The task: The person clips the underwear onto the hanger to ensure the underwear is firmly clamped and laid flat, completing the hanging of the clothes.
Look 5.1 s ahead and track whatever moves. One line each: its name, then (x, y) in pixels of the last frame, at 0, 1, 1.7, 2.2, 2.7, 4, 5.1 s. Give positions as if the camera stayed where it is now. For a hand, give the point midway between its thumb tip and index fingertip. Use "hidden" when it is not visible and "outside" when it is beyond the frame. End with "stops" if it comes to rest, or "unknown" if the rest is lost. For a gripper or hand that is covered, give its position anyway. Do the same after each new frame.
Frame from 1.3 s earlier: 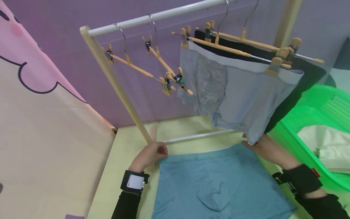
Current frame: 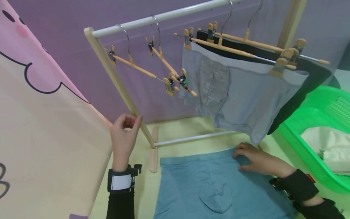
wooden clip hanger: (168, 66) (168, 66) (168, 66) (169, 66) (166, 67) (193, 89) (189, 139)
left hand: (140, 119) (143, 108) (142, 111) stops

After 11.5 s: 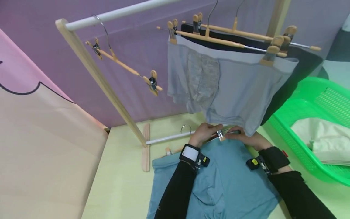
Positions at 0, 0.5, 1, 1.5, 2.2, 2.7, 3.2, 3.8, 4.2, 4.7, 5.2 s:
teal boxer briefs: (212, 179) (212, 179) (210, 181) (209, 181) (209, 182) (208, 184) (207, 185) stops
left hand: (222, 131) (208, 130) (175, 146) (167, 160) (168, 160) (168, 162) (167, 158) (166, 156) (168, 156) (171, 154) (169, 154)
right hand: (226, 134) (227, 134) (228, 135) (227, 136) (225, 133) (179, 149) (166, 151) (166, 143) (166, 141) stops

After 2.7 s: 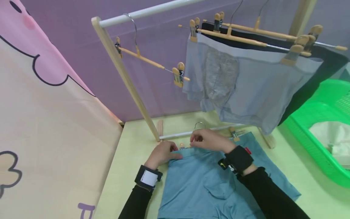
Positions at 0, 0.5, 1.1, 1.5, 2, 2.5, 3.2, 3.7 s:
wooden clip hanger: (208, 141) (209, 141) (213, 138) stops
left hand: (181, 156) (180, 152) (179, 150) (181, 151) (184, 149) (183, 148) (182, 141) (181, 140)
right hand: (192, 144) (179, 146) (180, 138) (180, 135) (181, 135) (181, 133) stops

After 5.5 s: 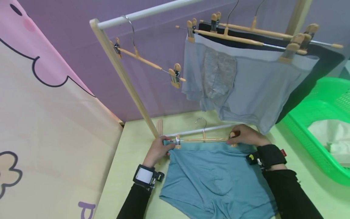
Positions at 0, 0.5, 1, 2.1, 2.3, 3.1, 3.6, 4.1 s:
teal boxer briefs: (216, 178) (213, 176) (209, 176) (205, 172) (206, 170) (206, 162) (210, 160) (218, 144)
wooden clip hanger: (205, 139) (203, 138) (199, 136) (195, 133) (194, 132) (196, 125) (201, 121) (218, 110)
left hand: (174, 143) (171, 143) (169, 142) (149, 111) (151, 106) (151, 110) stops
right hand: (230, 141) (227, 136) (225, 135) (219, 132) (218, 132) (221, 125) (228, 122) (251, 113)

